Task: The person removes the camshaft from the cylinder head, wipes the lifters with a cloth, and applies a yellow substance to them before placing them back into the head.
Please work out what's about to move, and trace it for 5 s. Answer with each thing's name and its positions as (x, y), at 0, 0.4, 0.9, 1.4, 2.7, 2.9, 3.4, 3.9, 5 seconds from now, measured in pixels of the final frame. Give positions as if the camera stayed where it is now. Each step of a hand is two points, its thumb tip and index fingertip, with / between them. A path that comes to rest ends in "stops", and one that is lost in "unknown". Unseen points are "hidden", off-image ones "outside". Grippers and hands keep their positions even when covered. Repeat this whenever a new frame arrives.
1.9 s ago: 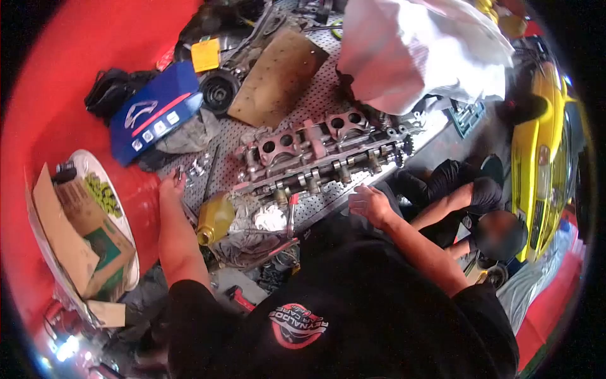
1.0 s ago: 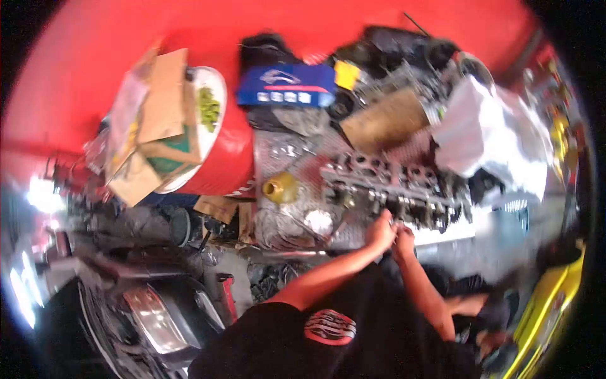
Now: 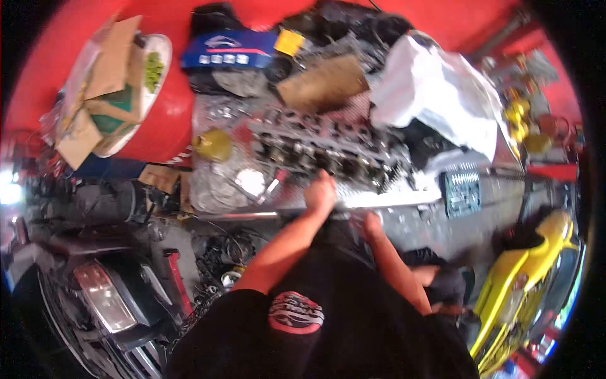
left hand: (330, 180)/(323, 178) (333, 177)/(321, 176) (334, 178)/(323, 179) (334, 177)/(322, 177) (333, 177)/(322, 177) (332, 178)/(323, 179) (329, 186)/(322, 187) (334, 183)/(327, 185) (329, 181)/(333, 188)
right hand: (360, 208)/(356, 209) (375, 196)/(370, 196) (358, 191)/(353, 194) (347, 187)/(340, 191) (355, 188)/(352, 188) (355, 189)/(353, 189) (355, 189)/(352, 188) (359, 185)/(354, 184) (361, 184)/(357, 183)

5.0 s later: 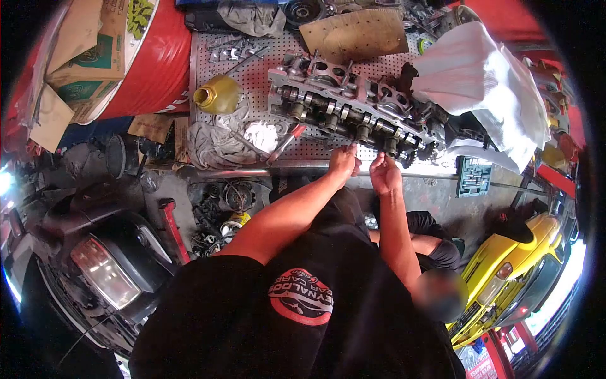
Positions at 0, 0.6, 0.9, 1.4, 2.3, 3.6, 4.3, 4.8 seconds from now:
steel camshaft with sprocket: (348, 112) (348, 112) (348, 112) (348, 112) (348, 112) (348, 112) (358, 122) (352, 125)
left hand: (355, 146)/(358, 154) (353, 146)/(342, 144) (361, 143)/(352, 141) (358, 147)/(351, 145) (358, 147)/(348, 143) (362, 147)/(350, 147) (286, 95)/(280, 94) (282, 90)/(277, 94)
right hand: (388, 154)/(384, 152) (386, 154)/(382, 152) (387, 154)/(382, 155) (387, 153)/(378, 151) (386, 154)/(380, 151) (388, 152)/(379, 150) (437, 156)/(437, 152) (429, 155)/(433, 154)

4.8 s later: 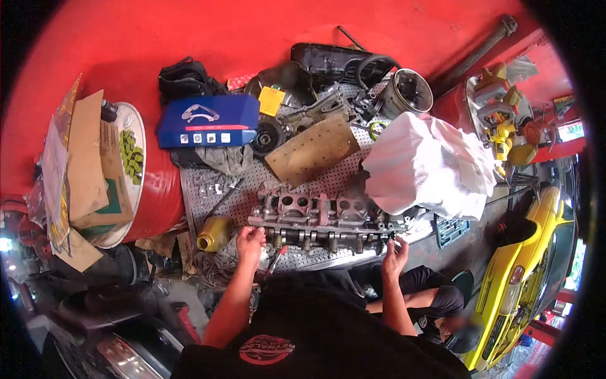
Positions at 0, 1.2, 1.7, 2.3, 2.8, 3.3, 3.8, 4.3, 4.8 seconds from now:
steel camshaft with sprocket: (324, 237) (324, 238) (325, 245) (260, 188) (283, 119) (289, 135) (292, 139) (300, 142) (300, 142)
left hand: (262, 228)/(259, 231) (263, 229)/(259, 230) (259, 239)/(257, 240) (162, 183)/(163, 189) (237, 63)/(230, 66) (251, 85)/(246, 84) (262, 80)/(254, 72) (280, 242)/(271, 240) (296, 263)/(291, 261)
right hand: (392, 241)/(396, 238) (391, 247)/(397, 234) (394, 258)/(398, 251) (364, 197)/(368, 190) (329, 163)/(336, 164) (324, 172)/(330, 173) (318, 169)/(320, 170) (349, 251)/(347, 247) (361, 262)/(358, 261)

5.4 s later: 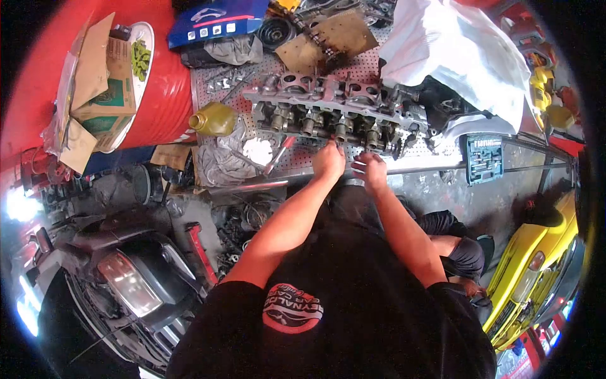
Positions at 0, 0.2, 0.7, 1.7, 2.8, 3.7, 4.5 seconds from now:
right hand: (366, 153)/(360, 153) (366, 151)/(359, 153) (363, 150)/(358, 152) (365, 150)/(358, 154) (366, 149)/(375, 151) stops

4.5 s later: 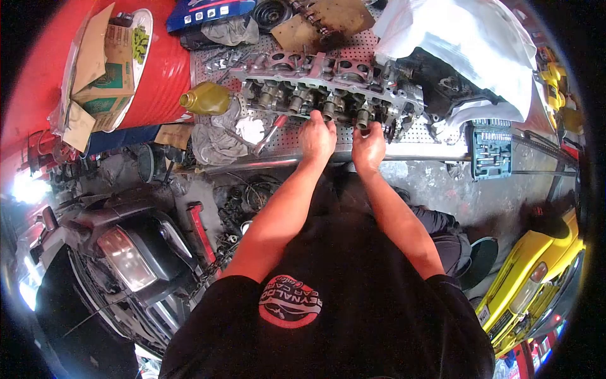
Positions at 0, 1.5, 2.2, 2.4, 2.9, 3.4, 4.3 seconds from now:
left hand: (331, 121)/(320, 123) (330, 124)/(318, 124) (331, 123)/(317, 122) (331, 121)/(318, 120) (329, 122)/(318, 123) (330, 124)/(320, 119) (245, 91)/(234, 91)

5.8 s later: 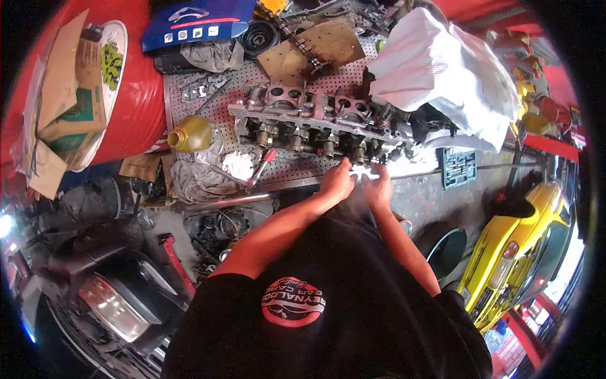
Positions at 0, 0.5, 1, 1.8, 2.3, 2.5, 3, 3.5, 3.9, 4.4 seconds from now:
left hand: (355, 175)/(347, 168) (360, 165)/(350, 166) (358, 167)/(349, 166) (361, 166)/(348, 168) (359, 164)/(347, 163) (358, 167)/(347, 166) (359, 164)/(348, 164) (342, 176)/(331, 174) (212, 96)/(202, 97) (197, 87)/(190, 86)
right hand: (365, 176)/(374, 168) (403, 169)/(405, 162) (460, 177)/(471, 154) (477, 163)/(483, 146) (380, 174)/(385, 173) (379, 171)/(383, 172) (378, 173)/(382, 173) (379, 169)/(384, 171) (381, 165)/(385, 170) (388, 160)/(385, 164)

